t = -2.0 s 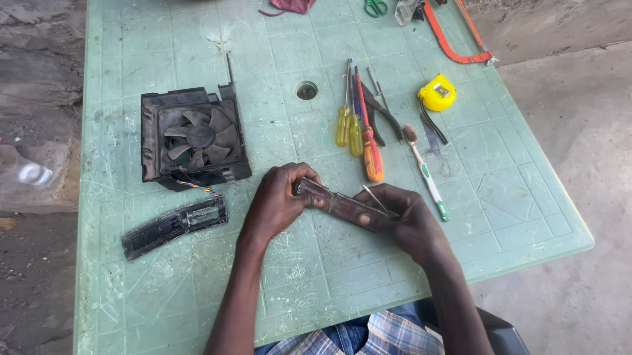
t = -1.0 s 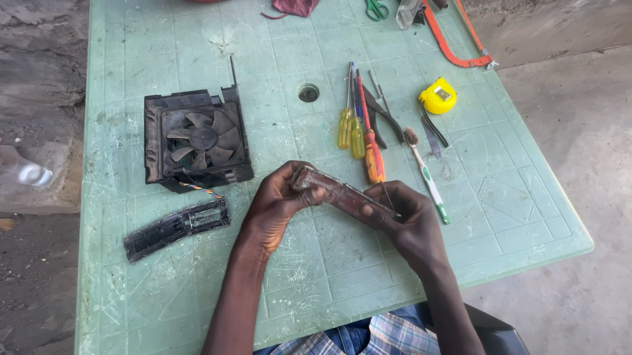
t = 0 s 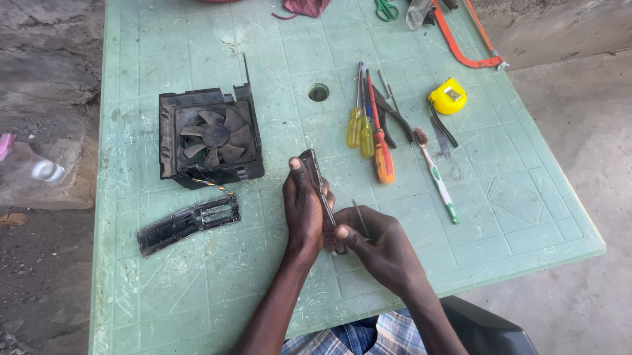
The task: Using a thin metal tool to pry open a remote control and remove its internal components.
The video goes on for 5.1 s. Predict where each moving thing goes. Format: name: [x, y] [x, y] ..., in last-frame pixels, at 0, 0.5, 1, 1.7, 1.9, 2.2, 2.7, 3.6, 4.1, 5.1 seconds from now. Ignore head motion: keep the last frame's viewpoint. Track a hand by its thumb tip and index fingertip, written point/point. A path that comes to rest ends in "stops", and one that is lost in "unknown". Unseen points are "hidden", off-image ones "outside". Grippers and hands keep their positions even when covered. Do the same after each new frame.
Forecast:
thin metal rod tool: [360, 219] [350, 248] [354, 250] [375, 235] hidden hidden hidden [373, 239] [408, 286] hidden
larger circuit board piece: [331, 219] [324, 218] [323, 219] [326, 211] [326, 212] [325, 211] [322, 212] [339, 205] [354, 211] [360, 228]
smaller circuit board piece: [312, 173] [296, 173] [293, 174] [302, 167] [304, 164] [300, 166] [299, 166] [300, 166] [296, 164] [322, 172]
larger remote front casing piece: [329, 211] [327, 211] [327, 213] [325, 207] [325, 206] [322, 206] [317, 209] [310, 212] [306, 211] [310, 223]
left hand: [290, 159]/[314, 183] [271, 165]/[300, 175] [272, 167]/[298, 175] [285, 161]/[313, 162] [282, 161]/[326, 174] [278, 163]/[326, 179] [274, 162]/[320, 171] [284, 161]/[290, 155] [275, 157]/[308, 165] [284, 157]/[325, 157]
right hand: [337, 228]/[332, 223] [361, 263]/[352, 248] [365, 262]/[356, 253] [347, 233]/[348, 231] [349, 229]/[350, 231] [350, 228]/[352, 229] [332, 253]/[341, 215] [347, 230]/[348, 227] [370, 232]/[367, 240] [332, 204]/[334, 178]

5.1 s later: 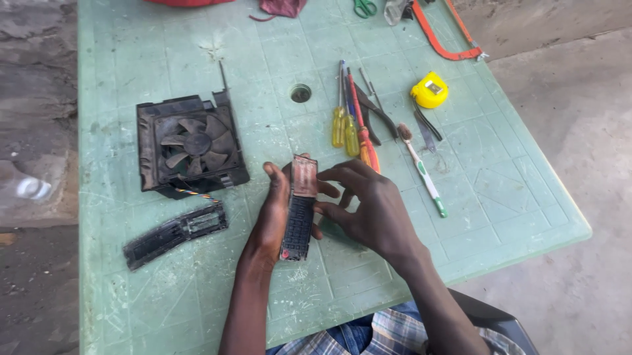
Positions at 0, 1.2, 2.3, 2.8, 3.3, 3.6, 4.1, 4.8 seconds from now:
smaller circuit board piece: [304, 177] [318, 163] [334, 184] stops
black rubber keypad: [298, 223] [301, 200] [292, 195] [296, 208] [299, 218] [300, 213] [302, 223] [376, 213]
larger remote front casing piece: [297, 227] [303, 220] [289, 217] [292, 225] [292, 218] [298, 221] [291, 205] [282, 212]
smaller remote front casing piece: hidden [299, 159] [295, 150] [311, 161] [308, 166] [312, 164] [292, 159] [282, 162]
left hand: [266, 163]/[310, 160] [294, 167]/[298, 144] [279, 162]/[291, 133] [298, 168]/[321, 148] [291, 170]/[319, 161] [298, 177]/[327, 177] [277, 168]/[306, 166] [264, 162]/[294, 165]
right hand: [317, 208]/[318, 181] [329, 186]/[334, 182] [354, 201]/[359, 182] [319, 186]/[316, 161] [330, 194]/[328, 184] [321, 183]/[321, 173] [333, 214]/[332, 209] [392, 212]/[399, 204]

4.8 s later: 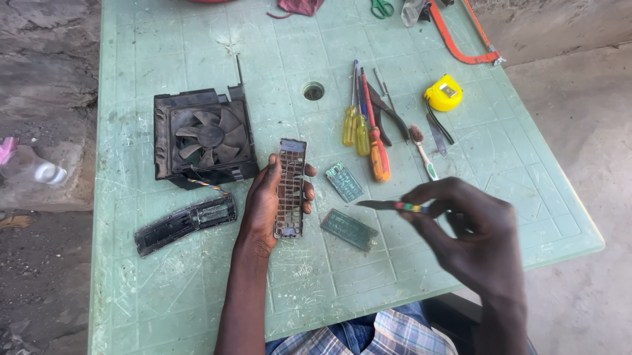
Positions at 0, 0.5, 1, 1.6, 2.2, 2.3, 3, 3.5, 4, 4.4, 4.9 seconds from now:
thin metal rod tool: hidden hidden hidden hidden hidden hidden [312, 183] [310, 183] [308, 180] [308, 189] [301, 190]
black rubber keypad: [390, 205] [395, 209] [398, 214] [393, 223] [352, 220] stops
larger remote front casing piece: [289, 206] [288, 209] [283, 210] [279, 208] [276, 206] [277, 206] [275, 206] [276, 207] [275, 203] [275, 204] [269, 205]
smaller remote front casing piece: [292, 157] [294, 159] [303, 165] [317, 204] [316, 195] [314, 196] [311, 199] [310, 200] [309, 195] stops
left hand: [275, 155]/[304, 160] [284, 160]/[307, 161] [294, 167]/[303, 169] [297, 199]/[300, 190] [276, 225]/[285, 192] [281, 223]/[287, 191] [291, 219]/[288, 190] [290, 219]/[289, 190] [290, 217]/[286, 187] [286, 217]/[286, 186] [287, 220]/[278, 178]
right hand: [400, 211]/[408, 202] [393, 238]/[395, 226] [395, 254]/[393, 242] [382, 239]/[389, 220] [323, 207]/[315, 180] [318, 207]/[311, 179] [314, 212]/[307, 183] [313, 212]/[306, 183] [311, 208]/[305, 180] [317, 201]/[309, 189] [315, 203]/[302, 184]

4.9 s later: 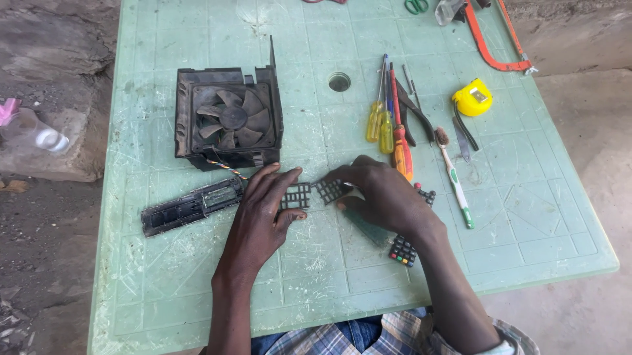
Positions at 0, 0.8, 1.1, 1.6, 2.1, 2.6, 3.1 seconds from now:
thin metal rod tool: [350, 185] [490, 265] [465, 247] stops
larger circuit board piece: [370, 229] [386, 235] [387, 228] [303, 226] [302, 229] [301, 226] [300, 224]
smaller circuit board piece: [366, 172] [366, 172] [366, 172] [366, 172] [384, 180] [343, 221] [343, 221]
larger remote front casing piece: [291, 196] [288, 199] [288, 199] [285, 199] [275, 189] [278, 181] [278, 181]
smaller remote front casing piece: [332, 189] [337, 185] [337, 185] [337, 185] [337, 185] [337, 185] [343, 170]
left hand: [309, 213]/[303, 169] [371, 252]/[393, 216] [381, 230]/[391, 220] [293, 227]/[294, 199] [295, 236]/[294, 203] [289, 233]/[287, 201] [274, 231]/[272, 207]
right hand: [339, 199]/[326, 178] [446, 202]/[449, 191] [436, 203]/[443, 194] [396, 199]/[401, 183] [378, 173]/[394, 166] [375, 228]/[370, 215] [359, 181]/[350, 176]

